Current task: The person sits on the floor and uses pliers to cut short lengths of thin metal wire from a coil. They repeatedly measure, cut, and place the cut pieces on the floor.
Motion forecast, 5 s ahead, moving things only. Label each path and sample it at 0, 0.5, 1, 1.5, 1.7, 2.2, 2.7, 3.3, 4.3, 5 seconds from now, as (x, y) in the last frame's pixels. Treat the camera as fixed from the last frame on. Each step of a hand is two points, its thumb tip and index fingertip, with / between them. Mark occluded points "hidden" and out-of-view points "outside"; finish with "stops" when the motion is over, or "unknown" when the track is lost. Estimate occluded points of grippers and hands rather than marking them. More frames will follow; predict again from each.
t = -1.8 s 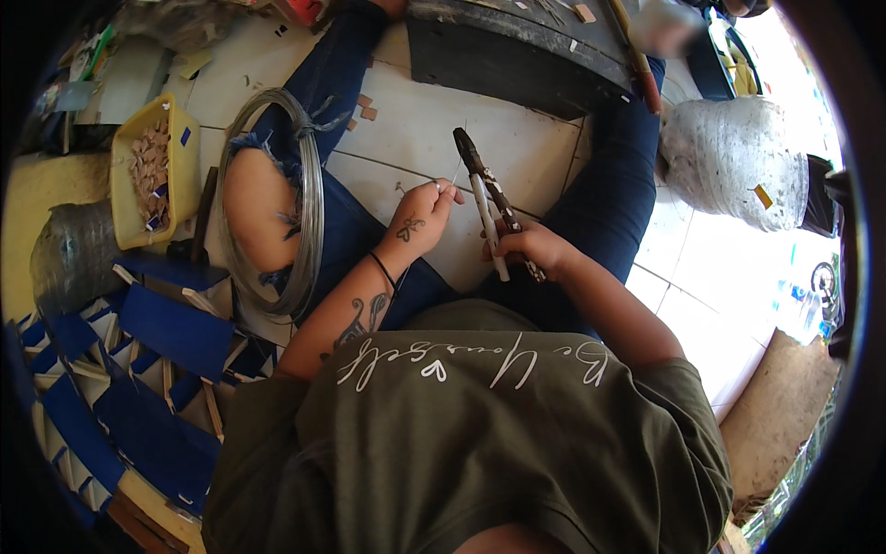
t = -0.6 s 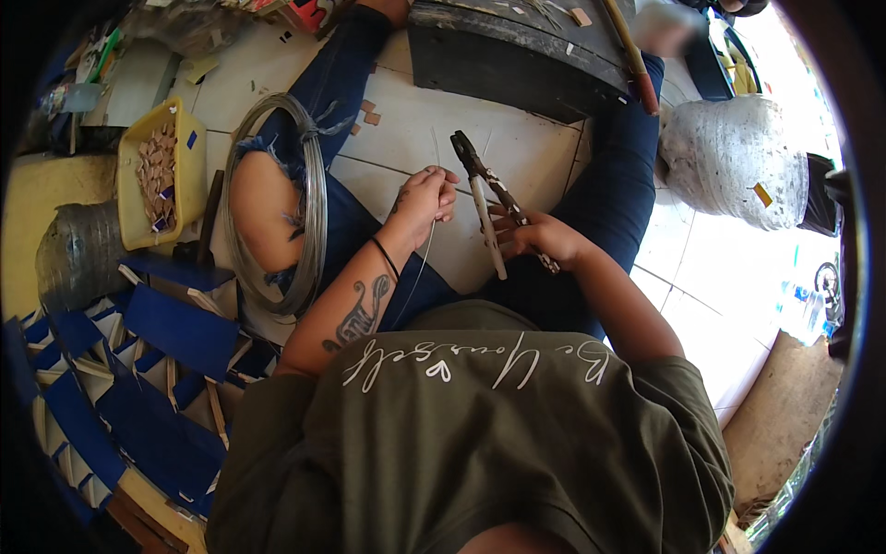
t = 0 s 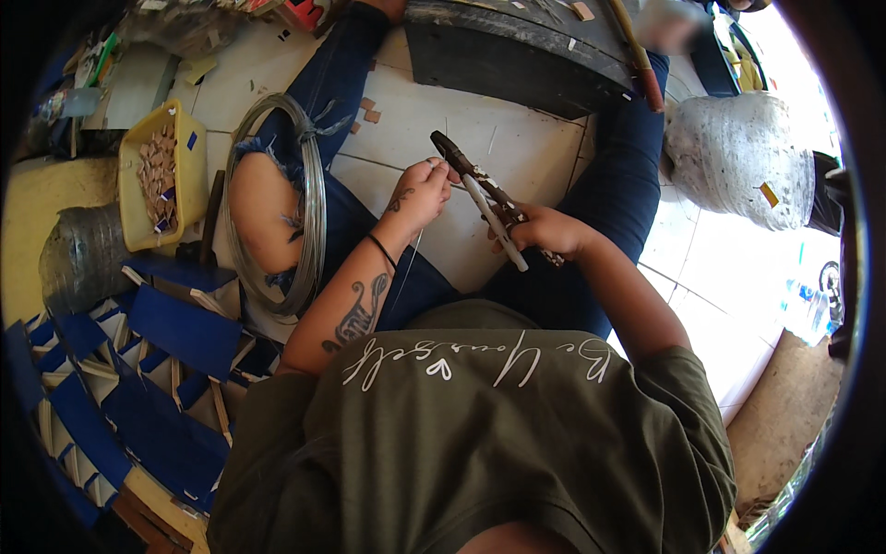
thin wire strand: (442, 172) (445, 188) (446, 189) (439, 178) (442, 175) (435, 189) (442, 189) (440, 170) (453, 181) (443, 167)
left hand: (445, 163)/(455, 182) (448, 183)/(457, 193) (448, 182)/(455, 193) (444, 170)/(456, 181) (441, 169)/(453, 180) (440, 185)/(449, 196) (446, 185)/(452, 196) (448, 165)/(459, 178) (453, 180)/(453, 192) (447, 166)/(452, 180)
right hand: (516, 244)/(490, 227) (495, 220)/(493, 217) (481, 221)/(485, 216) (511, 247)/(485, 214) (506, 246)/(482, 220) (488, 230)/(488, 238) (479, 229)/(484, 235) (515, 251)/(487, 217) (486, 221)/(488, 225) (508, 245)/(487, 214)

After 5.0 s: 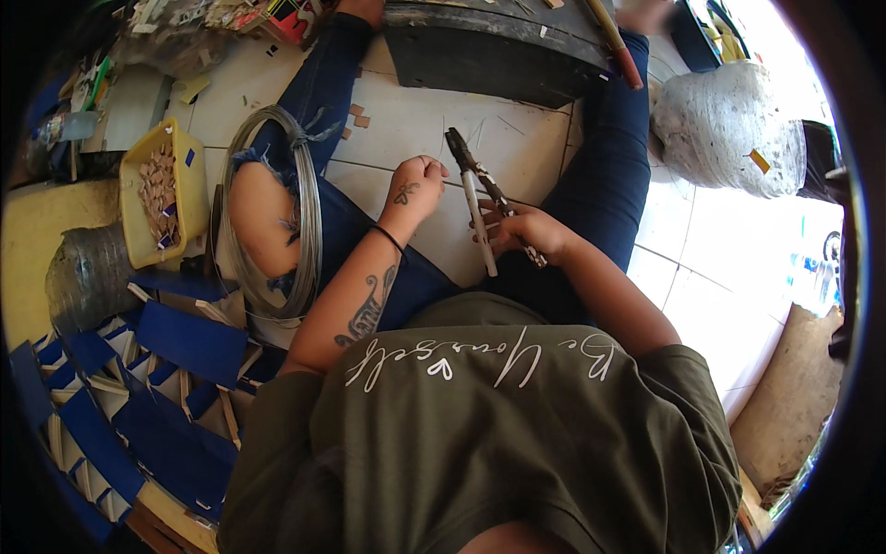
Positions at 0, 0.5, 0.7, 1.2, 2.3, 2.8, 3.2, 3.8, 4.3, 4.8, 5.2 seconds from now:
right hand: (502, 236)/(480, 208) (485, 241)/(473, 236) (480, 236)/(476, 233) (485, 229)/(472, 219) (501, 238)/(481, 225) (495, 228)/(476, 217) (496, 227)/(480, 214) (497, 225)/(480, 221) (483, 224)/(481, 224) (492, 231)/(478, 220) (492, 239)/(474, 220)

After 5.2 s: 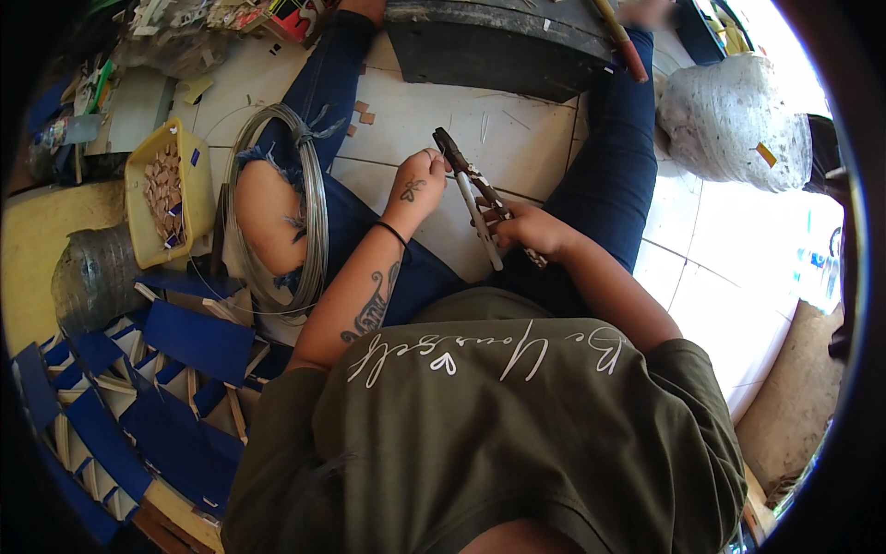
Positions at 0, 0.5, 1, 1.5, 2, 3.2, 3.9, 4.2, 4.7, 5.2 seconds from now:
long pliers with white handles: (472, 184) (485, 170) (487, 171) (474, 182) (483, 172) (471, 183) (485, 176) (486, 177) (491, 170) (472, 182)
thin wire strand: (438, 159) (436, 176) (441, 170) (437, 163) (436, 175) (434, 165) (444, 178) (445, 178) (441, 172) (434, 166)
left hand: (438, 159)/(445, 171) (437, 175)/(439, 189) (438, 169)/(442, 180) (438, 163)/(443, 176) (436, 177)/(439, 189) (435, 164)/(440, 175) (444, 178)/(444, 187) (446, 180)/(445, 189) (437, 175)/(443, 185) (434, 166)/(441, 175)
right hand: (499, 234)/(481, 215) (495, 222)/(486, 214) (492, 217)/(486, 210) (498, 233)/(479, 215) (489, 213)/(488, 221) (494, 233)/(481, 226) (485, 214)/(486, 220) (488, 218)/(489, 218) (493, 210)/(485, 203) (496, 228)/(481, 217)

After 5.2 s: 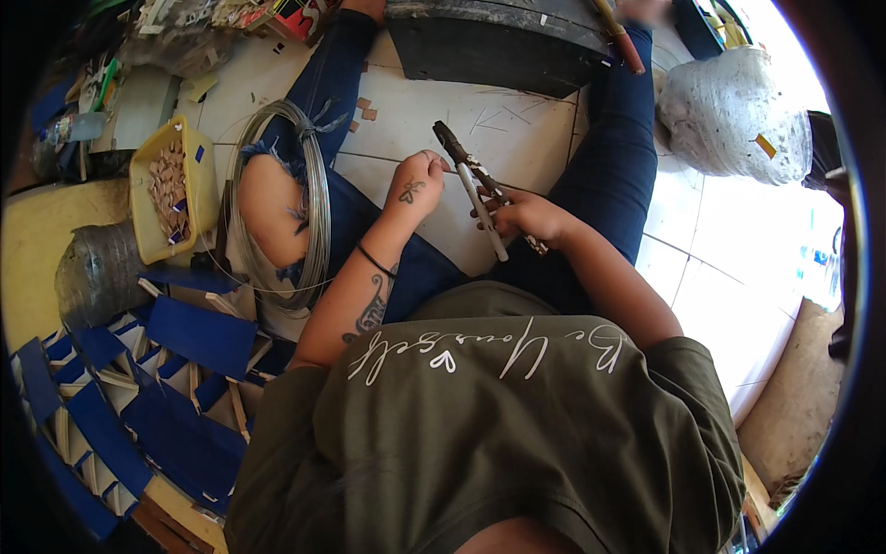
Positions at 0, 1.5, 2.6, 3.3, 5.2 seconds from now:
left hand: (436, 161)/(443, 170) (430, 162)/(438, 169) (427, 174)/(423, 179) (427, 163)/(430, 170) (440, 157)/(441, 163)
right hand: (497, 222)/(482, 211) (490, 209)/(480, 199) (485, 223)/(484, 220) (496, 235)/(476, 206) (484, 237)/(475, 234)

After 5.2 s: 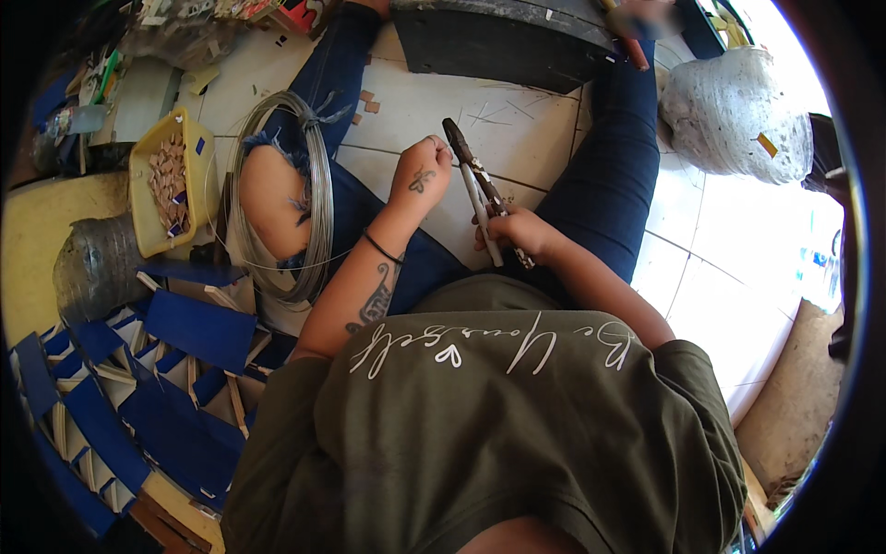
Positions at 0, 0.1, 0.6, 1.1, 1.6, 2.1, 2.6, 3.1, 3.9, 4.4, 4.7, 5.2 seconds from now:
thin wire strand: (443, 145) (445, 143) (413, 141) (413, 142) (427, 140) (428, 145) (437, 145) (440, 142) (446, 141) (443, 140) stops
bunch of short cut wire pieces: (498, 111) (498, 111) (498, 111) (498, 111) (498, 111) (501, 105) (485, 109) (493, 120) (485, 120) (471, 111) stops
left hand: (443, 150)/(444, 156) (445, 147)/(445, 153) (418, 138)/(422, 143) (417, 139)/(423, 145) (430, 141)/(436, 147) (432, 145)/(438, 150) (439, 146)/(446, 152) stops
right hand: (487, 231)/(478, 227) (483, 226)/(480, 224) (480, 213)/(491, 207) (496, 164)/(521, 141) (518, 121)/(554, 104) (490, 122)/(521, 99) (481, 139)/(498, 108) (514, 142)/(531, 121) (501, 137)/(510, 121) (473, 129)/(486, 114) (490, 130)/(492, 118) (483, 124)/(488, 120)

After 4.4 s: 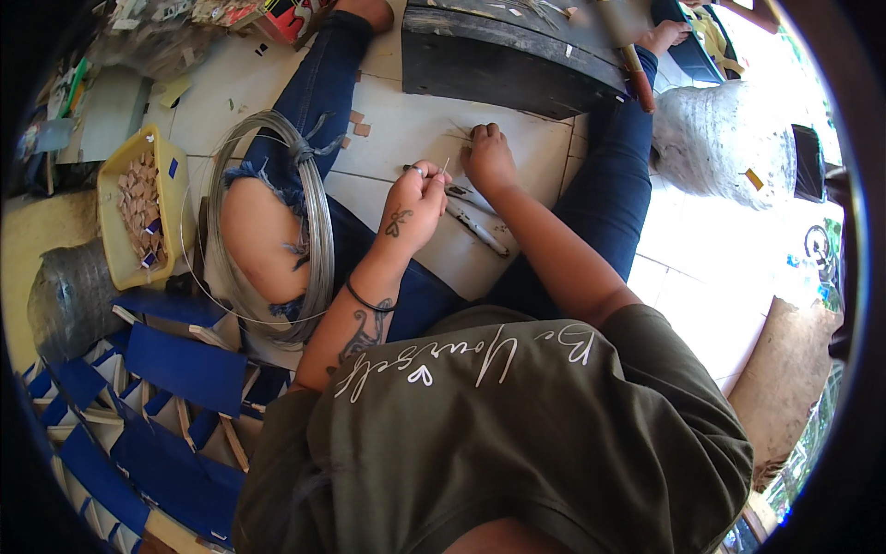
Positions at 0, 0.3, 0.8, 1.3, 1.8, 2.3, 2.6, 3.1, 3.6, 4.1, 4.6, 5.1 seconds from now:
thin wire strand: (442, 172) (439, 171) (435, 169) (437, 168) (439, 169) (423, 160) (411, 151) (397, 149) (439, 173) hidden hidden hidden
bunch of short cut wire pieces: (467, 137) (469, 142) (468, 137) (532, 70) outside outside stops
few short cut wire pieces: hidden hidden hidden (459, 150) (459, 150) (459, 150) (457, 146) (462, 152) outside hidden hidden hidden
right hand: (464, 153)/(477, 137) (482, 154)/(484, 141) (474, 147)/(478, 142) (544, 92)/(543, 95) outside (493, 110)/(494, 96) (466, 157)/(474, 145) (466, 154)/(469, 148) outside (358, 129)/(348, 112) (282, 123)/(291, 106) (265, 115)/(268, 98)

